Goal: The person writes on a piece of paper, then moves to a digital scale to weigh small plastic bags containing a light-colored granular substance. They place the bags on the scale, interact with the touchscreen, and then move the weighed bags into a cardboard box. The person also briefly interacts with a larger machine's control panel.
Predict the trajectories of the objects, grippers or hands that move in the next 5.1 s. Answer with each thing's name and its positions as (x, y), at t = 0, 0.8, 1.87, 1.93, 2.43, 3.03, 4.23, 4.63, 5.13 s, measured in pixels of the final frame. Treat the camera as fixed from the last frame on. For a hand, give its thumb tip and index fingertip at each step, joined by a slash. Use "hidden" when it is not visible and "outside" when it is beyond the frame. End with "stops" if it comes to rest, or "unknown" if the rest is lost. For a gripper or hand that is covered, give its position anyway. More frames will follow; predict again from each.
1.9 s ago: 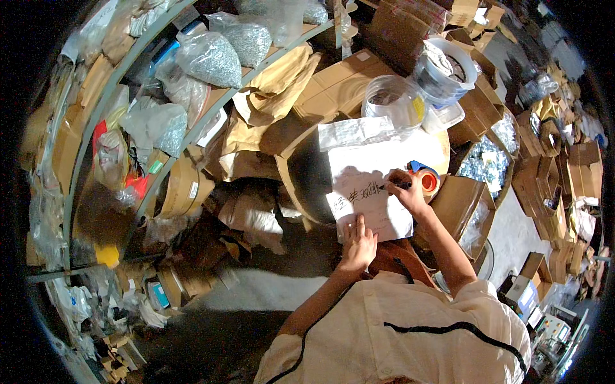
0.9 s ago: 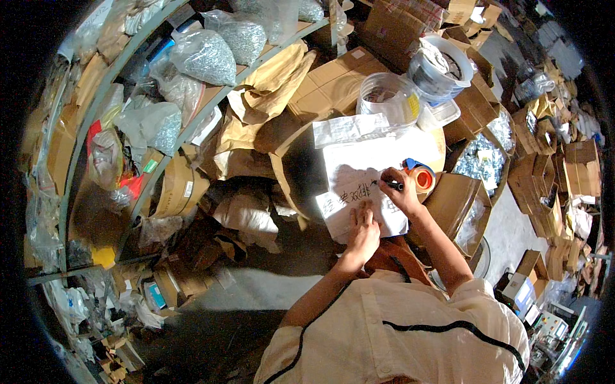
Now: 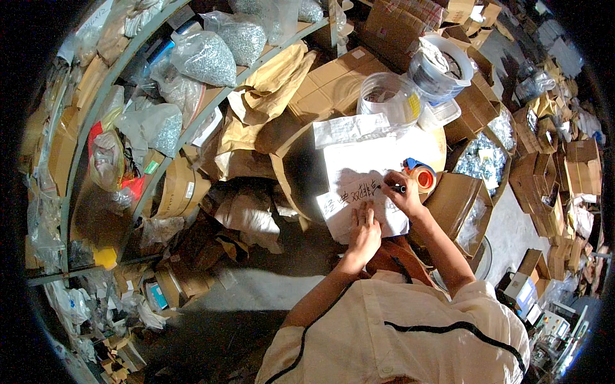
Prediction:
black marker pen: (394, 188) (399, 185) (402, 183) (402, 183) (405, 185) (413, 187) (385, 211) (383, 212) (391, 209)
left hand: (376, 230)/(370, 221) (381, 224)/(375, 216) (382, 223)/(375, 216) (382, 223)/(375, 216) (379, 225)/(373, 217) (401, 219)/(385, 213) (363, 240)/(356, 239) stops
right hand: (386, 191)/(386, 183) (391, 186)/(393, 180) (392, 186)/(394, 178) (393, 184)/(395, 176) (396, 185)/(398, 180) (410, 183)/(410, 181) (377, 211)/(381, 205) (376, 211)/(381, 205) (383, 209)/(386, 205)

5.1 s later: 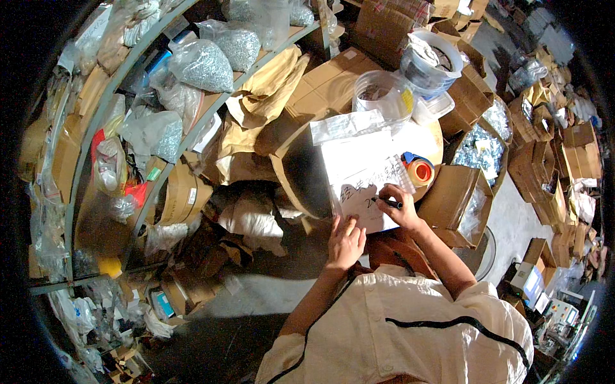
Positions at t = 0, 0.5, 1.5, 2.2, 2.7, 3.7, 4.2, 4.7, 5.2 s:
black marker pen: (389, 203) (392, 201) (394, 201) (383, 207) (385, 220) (393, 245) (411, 240) (421, 142) (395, 140)
black marker cap: hidden hidden hidden (358, 229) (369, 228) (380, 251) hidden hidden hidden
left hand: (364, 230)/(356, 233) (365, 230)/(357, 234) (363, 230)/(356, 233) (366, 230)/(363, 221) (373, 232)/(374, 217) (375, 256)/(384, 236) (408, 244)/(408, 231) (335, 207)/(323, 205) (332, 144)/(329, 132)
right hand: (381, 203)/(384, 198) (384, 201)/(387, 197) (387, 203)/(388, 195) (387, 209)/(383, 207) (390, 207)/(387, 214) (392, 257)/(383, 249) (401, 265)/(392, 236) (418, 153)/(422, 147) (416, 196)/(422, 189)

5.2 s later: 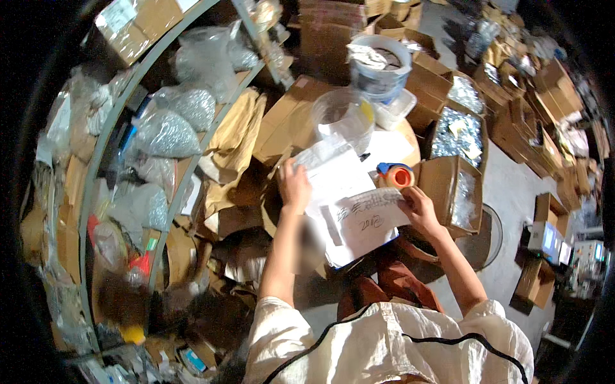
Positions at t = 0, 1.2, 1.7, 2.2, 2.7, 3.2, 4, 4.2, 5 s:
white paper sheet with handwriting: (365, 219) (507, 325) (535, 290) (543, 258) (553, 226) (548, 220) (563, 221) stops
creased white printed paper strip: (320, 155) (494, 305) (516, 270) (538, 225) (550, 188) (556, 160) hidden hidden hidden
left hand: (307, 178)/(301, 168) (497, 296)/(497, 291) (512, 266)/(516, 266) (546, 232)/(545, 232) (555, 191)/(553, 191) (556, 162)/(554, 162) (567, 174)/(564, 178) (568, 173)/(565, 175) unknown
right hand: (400, 205)/(404, 196) (509, 345)/(512, 345) (540, 309)/(543, 307) (553, 273)/(554, 271) (565, 236)/(565, 235) (560, 226)/(558, 229) (560, 225)/(559, 228) (548, 230)/(545, 231) (546, 229)/(543, 231)

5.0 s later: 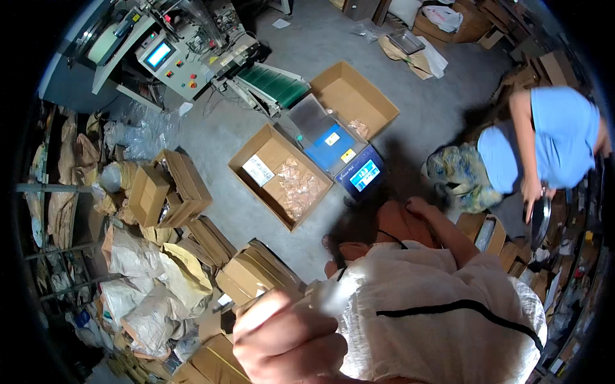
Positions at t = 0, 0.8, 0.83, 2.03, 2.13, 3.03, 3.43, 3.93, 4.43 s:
left hand: (377, 376)/(339, 341) (485, 51)/(469, 71) (483, 56)/(470, 75) (413, 218)/(412, 219) stops
right hand: (404, 208)/(407, 207) (405, 142)/(404, 144) (404, 142)/(403, 144) (384, 175)/(387, 164) (385, 174)/(389, 163) (380, 180)/(374, 174) (379, 182)/(374, 174) (380, 187)/(373, 180) (378, 189)/(371, 182)

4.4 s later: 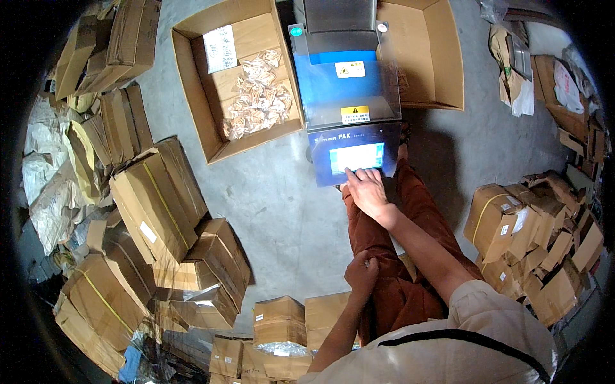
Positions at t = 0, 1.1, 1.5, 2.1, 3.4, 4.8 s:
right hand: (350, 184)/(348, 169) (359, 185)/(357, 170) (362, 184)/(361, 168) (358, 182)/(357, 166) (367, 181)/(367, 169) (365, 179)/(363, 164)

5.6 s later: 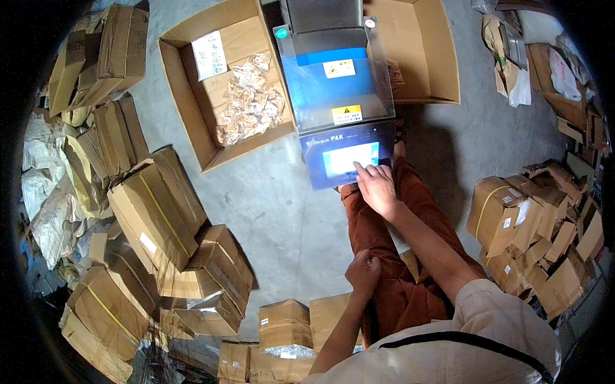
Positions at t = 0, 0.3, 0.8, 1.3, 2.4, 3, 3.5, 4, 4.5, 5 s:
right hand: (360, 178)/(358, 162) (354, 185)/(351, 168) (349, 189)/(345, 172) (351, 189)/(348, 174) (348, 186)/(345, 172) (366, 183)/(363, 171) (365, 182)/(363, 170) (358, 179)/(355, 165) (352, 189)/(350, 174) (352, 185)/(349, 172)

